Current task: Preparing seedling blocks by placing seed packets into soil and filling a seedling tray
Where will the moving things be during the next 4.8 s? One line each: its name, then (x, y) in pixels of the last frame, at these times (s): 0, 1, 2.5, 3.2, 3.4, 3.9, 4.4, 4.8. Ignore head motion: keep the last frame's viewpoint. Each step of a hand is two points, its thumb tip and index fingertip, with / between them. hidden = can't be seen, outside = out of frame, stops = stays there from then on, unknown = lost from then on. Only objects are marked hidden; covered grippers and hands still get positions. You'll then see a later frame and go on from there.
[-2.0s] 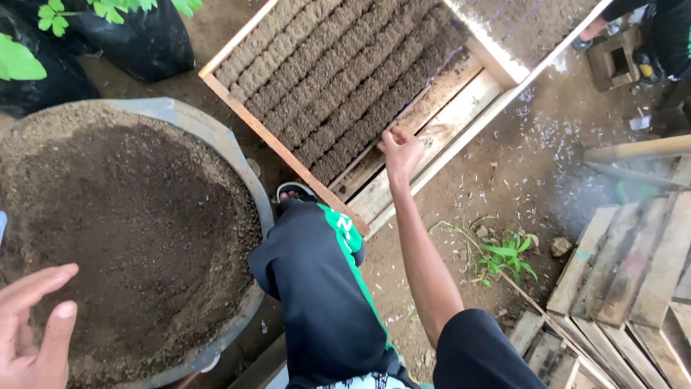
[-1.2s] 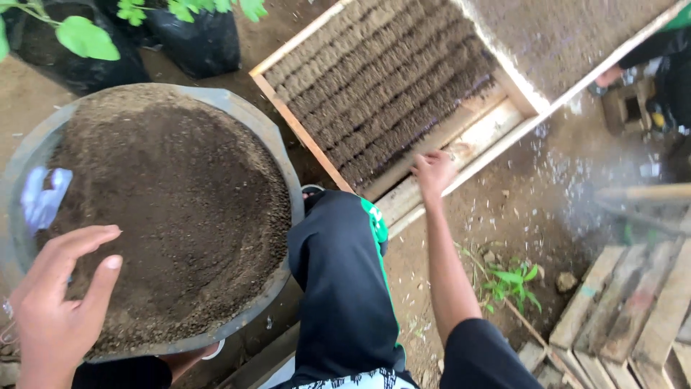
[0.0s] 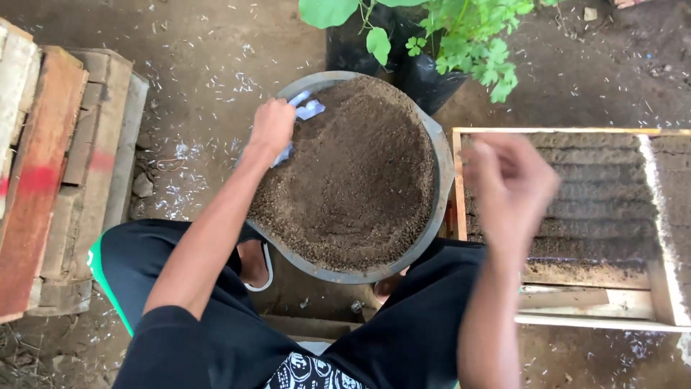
small purple plastic seedling bag: hidden (333, 152) (339, 170) (343, 177) (344, 179) (345, 180) (339, 175) (338, 169)
left hand: (290, 121)/(286, 120) (338, 157)/(331, 163) (330, 163)/(331, 169) (337, 177)/(343, 178) (337, 170)/(343, 172) (344, 175)/(348, 166) (355, 188)/(348, 186) (349, 184)/(351, 171)
right hand: (485, 144)/(476, 136) (330, 167)/(338, 169) (343, 211)/(344, 194) (349, 180)/(345, 170) (351, 187)/(347, 174) (347, 175)/(349, 171) (342, 184)/(341, 177) (361, 156)/(354, 144)

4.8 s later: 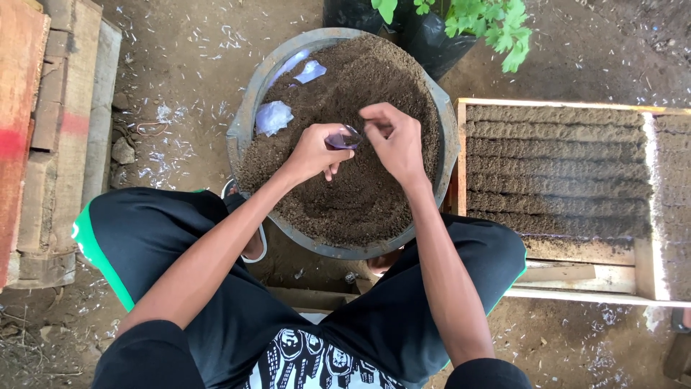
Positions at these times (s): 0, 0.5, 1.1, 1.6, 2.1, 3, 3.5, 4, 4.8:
small purple plastic seedling bag: (342, 139) (340, 136) (342, 148) (347, 145) (339, 138) (342, 145) (335, 138) (339, 151) (347, 155)
left hand: (354, 155)/(356, 141) (349, 152)/(352, 137) (351, 161)/(351, 156) (362, 166)/(360, 154) (350, 152)/(347, 148) (352, 157)/(353, 148) (338, 151)/(345, 129) (343, 159)/(347, 158) (336, 157)/(349, 142)
right hand: (367, 125)/(360, 111) (343, 186)/(344, 172) (360, 141)/(353, 131) (385, 126)/(378, 120) (335, 188)/(344, 171) (372, 135)/(365, 126) (351, 189)/(355, 180) (361, 144)/(357, 126) (347, 168)/(349, 159)

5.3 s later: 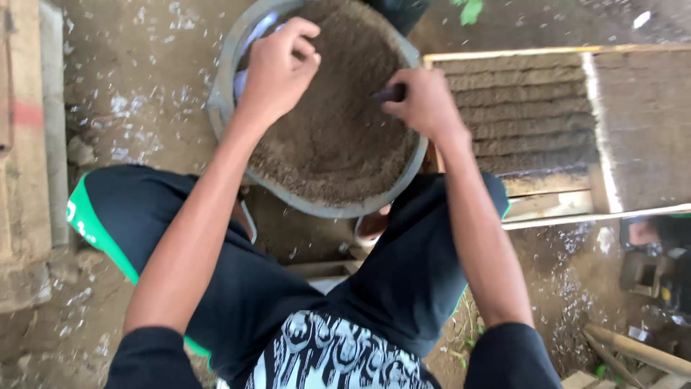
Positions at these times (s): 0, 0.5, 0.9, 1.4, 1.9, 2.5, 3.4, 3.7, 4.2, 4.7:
small purple plastic seedling bag: (392, 94) (535, 140) (479, 186) (457, 183) (460, 190) (460, 190) hidden hidden hidden hidden
small purple plastic seedling bag: (282, 36) (282, 36) (282, 36) (282, 36) (282, 36) (282, 36) (282, 36) (284, 34) (281, 28) (306, 61)
left hand: (317, 54)/(318, 34) (317, 50)/(320, 36) (297, 62)/(298, 50) (298, 75)/(299, 65) (303, 83)/(304, 71) (310, 89)/(312, 81) (271, 43)/(270, 34) (282, 46)/(272, 38) (281, 42)/(272, 43) (308, 44)/(302, 60)
right hand: (388, 105)/(390, 95) (531, 152)/(529, 148) (475, 195)/(479, 195) (450, 190)/(459, 193) (471, 210)/(470, 184) (461, 207)/(458, 185) (492, 32)/(490, 29) (396, 85)/(390, 69) (393, 72)/(384, 67) (351, 97)/(353, 74)

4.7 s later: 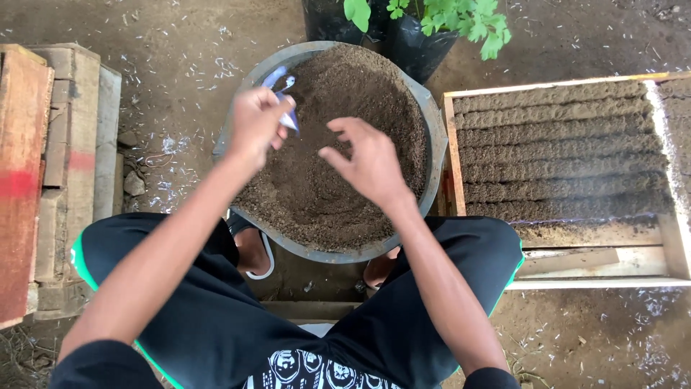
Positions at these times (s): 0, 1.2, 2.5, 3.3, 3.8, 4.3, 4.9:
small purple plastic seedling bag: (287, 116) (326, 145) (329, 146) (332, 160) (328, 157) (323, 154) (325, 160)
left hand: (289, 100)/(282, 115) (318, 144)/(319, 150) (324, 140)/(321, 149) (326, 152)/(326, 161) (324, 153)/(328, 145) (315, 143)/(321, 146) (342, 173)/(339, 169)
right hand: (327, 149)/(330, 127) (328, 152)/(338, 156) (310, 178)/(343, 163) (339, 164)/(339, 166) (332, 148)/(327, 136) (335, 160)/(332, 150) (325, 155)/(323, 153)

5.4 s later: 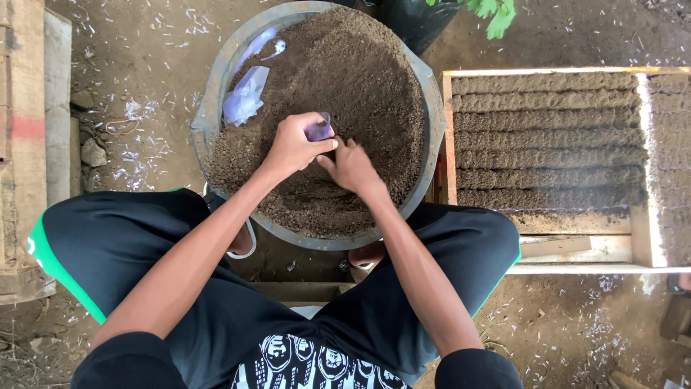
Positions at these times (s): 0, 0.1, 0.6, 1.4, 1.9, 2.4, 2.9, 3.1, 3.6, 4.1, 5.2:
small purple plastic seedling bag: (318, 129) (317, 126) (322, 136) (321, 140) (323, 142) (327, 147) (335, 142) (337, 140) (346, 143) (337, 151) (318, 135)
left hand: (335, 142)/(331, 135) (332, 137)/(328, 129) (326, 144)/(323, 139) (327, 148)/(320, 145) (334, 150)/(328, 151) (340, 163)/(342, 158) (335, 158)/(336, 151) (330, 154)/(332, 154) (343, 168)/(351, 152) (352, 171)/(349, 163) (320, 145)/(312, 143)
right hand: (318, 159)/(336, 141) (308, 164)/(331, 146) (342, 138)/(338, 131) (337, 147)/(325, 132) (334, 149)/(333, 149) (345, 153)/(342, 148) (352, 143)/(349, 143) (359, 141)/(358, 145) (361, 139)/(359, 146) (357, 146)/(352, 154) (324, 175)/(329, 159)

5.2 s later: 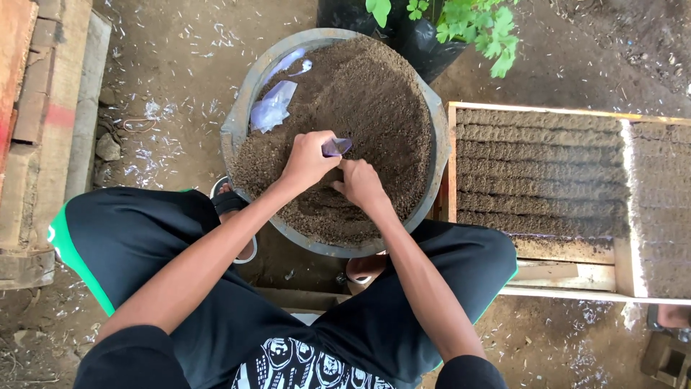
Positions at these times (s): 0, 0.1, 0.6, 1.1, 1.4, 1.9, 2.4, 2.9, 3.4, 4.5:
small purple plastic seedling bag: (337, 147) (337, 149) (343, 162) (340, 160) (339, 157) (342, 159) (343, 158) (341, 147) (343, 154) (349, 160)
left hand: (338, 156)/(331, 153) (336, 158)/(331, 155) (339, 174)/(336, 172) (342, 170)/(334, 168) (343, 169)/(336, 167) (341, 169)/(337, 168) (343, 169)/(337, 168) (355, 163)/(347, 157) (347, 165)/(346, 160) (342, 170)/(359, 134)
right hand: (335, 186)/(341, 171) (339, 185)/(338, 170) (355, 153)/(352, 144) (364, 159)/(353, 149) (365, 164)/(343, 166) (367, 161)/(339, 161) (370, 152)/(348, 149) (320, 181)/(342, 175) (359, 174)/(358, 164) (355, 173)/(351, 149)

